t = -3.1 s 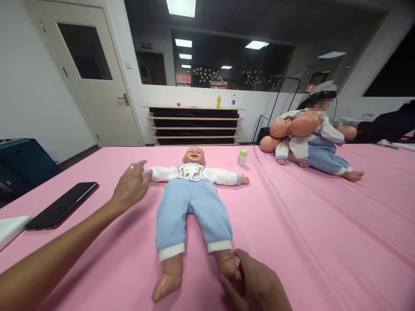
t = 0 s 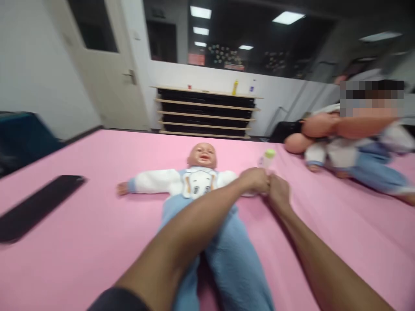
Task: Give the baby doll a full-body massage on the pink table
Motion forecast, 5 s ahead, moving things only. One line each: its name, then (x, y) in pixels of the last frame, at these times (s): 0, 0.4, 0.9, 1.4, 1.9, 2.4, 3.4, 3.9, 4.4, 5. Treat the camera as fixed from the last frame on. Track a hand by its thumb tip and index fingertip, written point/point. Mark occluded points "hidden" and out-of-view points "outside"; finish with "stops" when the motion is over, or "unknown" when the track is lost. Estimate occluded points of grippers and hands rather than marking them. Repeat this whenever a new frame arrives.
left hand: (270, 192)/(267, 187) (263, 190)/(264, 186) (263, 189)/(263, 187) (272, 176)/(267, 184) (273, 170)/(266, 180) (273, 176)/(269, 182) (276, 177)/(268, 181) unknown

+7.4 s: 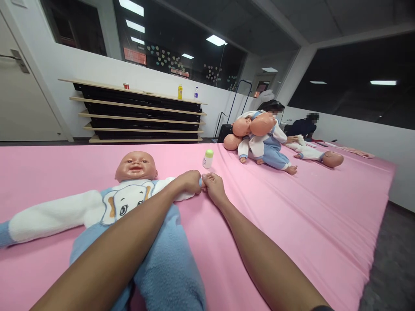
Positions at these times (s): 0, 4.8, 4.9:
baby doll in white and blue elephant outfit: (129, 226) (137, 216) (137, 216)
left hand: (199, 193)/(198, 188) (61, 178)/(81, 178) (62, 178)/(82, 178)
right hand: (206, 173)/(205, 180) (66, 168)/(65, 178) (68, 166)/(67, 177)

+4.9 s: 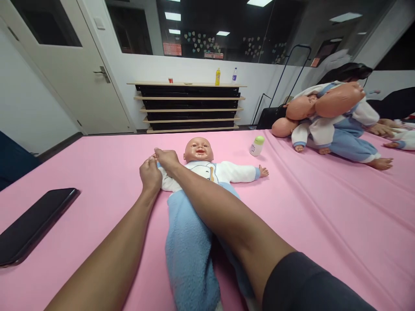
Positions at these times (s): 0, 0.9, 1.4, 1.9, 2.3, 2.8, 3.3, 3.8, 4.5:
baby doll in white and blue elephant outfit: (198, 192) (199, 192) (200, 193) (200, 192) (199, 189) (200, 189) (200, 186) (239, 267) (240, 268)
left hand: (152, 157)/(161, 158) (147, 155)/(156, 160) (147, 159)/(157, 161) (150, 157)/(161, 159) (157, 157)/(163, 160) (156, 162)/(142, 156) (133, 176)/(119, 173) outside outside/(274, 270)
right hand: (153, 149)/(153, 156) (149, 158)/(147, 156) (151, 153)/(150, 155) (156, 147)/(155, 156) (157, 146)/(156, 157) (206, 234)/(188, 209) outside outside outside

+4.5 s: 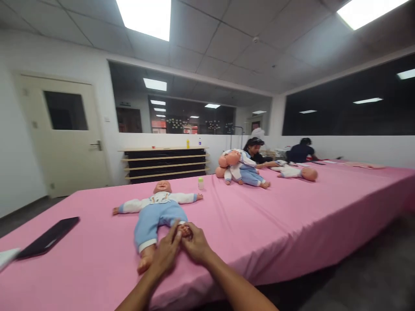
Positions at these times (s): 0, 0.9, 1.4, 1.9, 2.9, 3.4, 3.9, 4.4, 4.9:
right hand: (182, 237)/(179, 228) (173, 238)/(173, 228) (177, 234)/(173, 229) (177, 233)/(175, 227) (179, 233)/(177, 236) (175, 234)/(172, 229) (177, 233)/(174, 227) (178, 233)/(175, 227) (177, 236)/(175, 227)

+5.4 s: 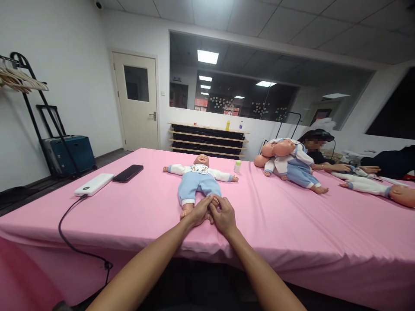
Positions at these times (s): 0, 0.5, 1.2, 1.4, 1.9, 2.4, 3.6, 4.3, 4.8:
right hand: (215, 202)/(214, 195) (218, 201)/(213, 195) (216, 200)/(219, 205) (218, 200)/(217, 207) (217, 200)/(219, 208) (219, 200)/(219, 207) (218, 200)/(216, 197) stops

